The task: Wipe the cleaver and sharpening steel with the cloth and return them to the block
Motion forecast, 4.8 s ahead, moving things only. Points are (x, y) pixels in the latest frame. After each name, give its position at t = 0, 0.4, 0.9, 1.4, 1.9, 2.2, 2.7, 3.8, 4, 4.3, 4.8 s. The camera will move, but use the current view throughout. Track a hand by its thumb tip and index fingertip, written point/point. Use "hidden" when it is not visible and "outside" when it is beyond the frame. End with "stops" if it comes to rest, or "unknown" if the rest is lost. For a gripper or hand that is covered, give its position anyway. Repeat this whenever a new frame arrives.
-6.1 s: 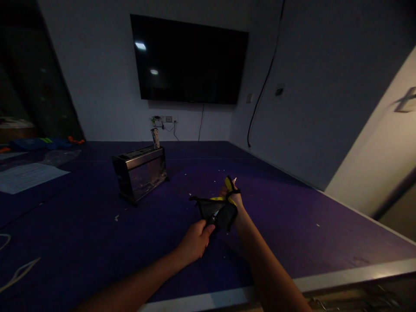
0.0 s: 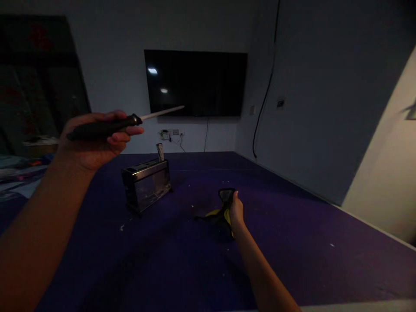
black-handled sharpening steel: (135, 120) (113, 103) (126, 123) (126, 126) (123, 128) (135, 133) (142, 140) (146, 150) stops
yellow and gray cloth: (222, 215) (222, 216) (223, 215) (223, 215) (223, 216) (223, 216) (223, 216) (228, 210) (229, 209) (271, 231) (263, 237)
left hand: (111, 118)/(131, 111) (74, 76)/(115, 97) (113, 101)/(128, 115) (109, 107)/(127, 118) (107, 111)/(123, 121) (135, 115)/(138, 119) (149, 141)/(150, 142) (152, 155)/(151, 153) (136, 154)/(119, 149) (136, 166)/(111, 167) (143, 170)/(120, 165)

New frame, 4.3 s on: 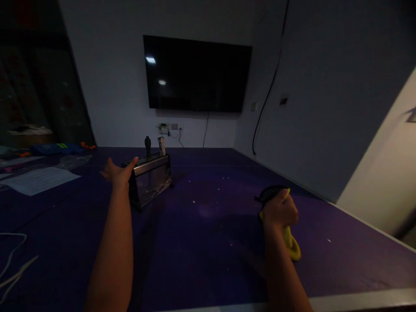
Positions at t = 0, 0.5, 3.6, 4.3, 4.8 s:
black-handled sharpening steel: (148, 146) (148, 146) (265, 148) (271, 149) (262, 149)
yellow and gray cloth: (286, 230) (277, 233) stops
metal and clear knife block: (151, 179) (149, 179) (253, 175) (259, 177) (252, 178)
steel cleaver: (161, 146) (161, 146) (277, 160) (281, 160) (269, 156)
left hand: (137, 160)/(110, 160) (145, 164)/(120, 159) (156, 155)/(155, 157) (158, 154)/(166, 161) (157, 153)/(168, 161)
right hand: (285, 192)/(277, 195) (272, 207)/(283, 203) (272, 174)/(294, 172) (272, 174)/(296, 175) (261, 168)/(284, 169)

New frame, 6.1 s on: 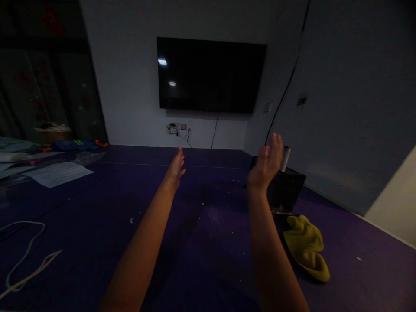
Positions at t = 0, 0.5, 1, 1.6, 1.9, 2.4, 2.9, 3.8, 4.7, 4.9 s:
black-handled sharpening steel: (277, 151) (277, 151) (277, 151) (277, 151) (277, 151) (277, 151) (277, 151) (277, 151) (261, 146) (246, 140)
metal and clear knife block: (281, 189) (281, 189) (281, 189) (281, 189) (281, 189) (281, 189) (281, 189) (271, 184) (263, 180) (247, 174)
steel cleaver: (285, 159) (285, 159) (285, 159) (285, 159) (285, 159) (285, 159) (285, 159) (285, 159) (271, 152) (257, 146)

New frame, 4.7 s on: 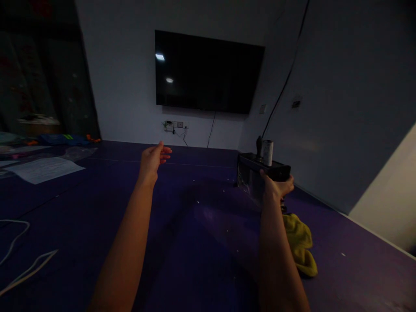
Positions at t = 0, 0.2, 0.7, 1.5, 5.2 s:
black-handled sharpening steel: (259, 146) (245, 140) (207, 135) (163, 129) hidden
yellow and gray cloth: (299, 244) (299, 244) (299, 244) (299, 244) (223, 207)
metal and clear knife block: (259, 179) (245, 173) (199, 174) (163, 168) (155, 175)
steel cleaver: (268, 153) (256, 146) (227, 142) (179, 130) (170, 138)
left hand: (164, 142)/(169, 150) (168, 143)/(172, 152) (180, 156)/(176, 150) (154, 150)/(137, 146) (173, 126)/(171, 130)
right hand: (261, 172)/(285, 174) (249, 165)/(267, 163) (221, 166)/(222, 163) (225, 159)/(228, 154) (228, 194)/(216, 195)

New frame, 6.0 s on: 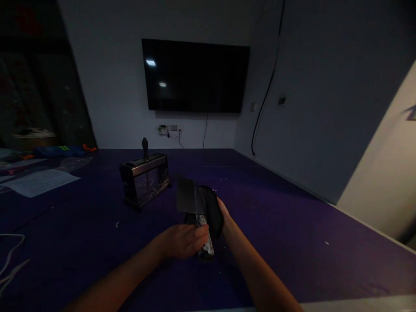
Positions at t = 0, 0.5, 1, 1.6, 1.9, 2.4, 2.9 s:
yellow and gray cloth: (211, 212) (211, 206) (208, 205) (198, 213) (198, 213) (210, 198) (213, 200)
steel cleaver: (194, 208) (198, 197) (187, 199) (181, 192) (183, 190) (194, 205) (195, 206)
left hand: (196, 244)/(211, 240) (191, 222)/(192, 221) (199, 226)/(197, 227) (193, 221)/(189, 226) (193, 220)/(189, 224) (200, 234)/(194, 236) (201, 235)/(195, 238)
right hand: (208, 193)/(202, 200) (205, 197)/(209, 194) (209, 196)/(208, 191) (196, 218)/(179, 208) (195, 220)/(179, 210) (213, 205)/(201, 190) (215, 204)/(203, 193)

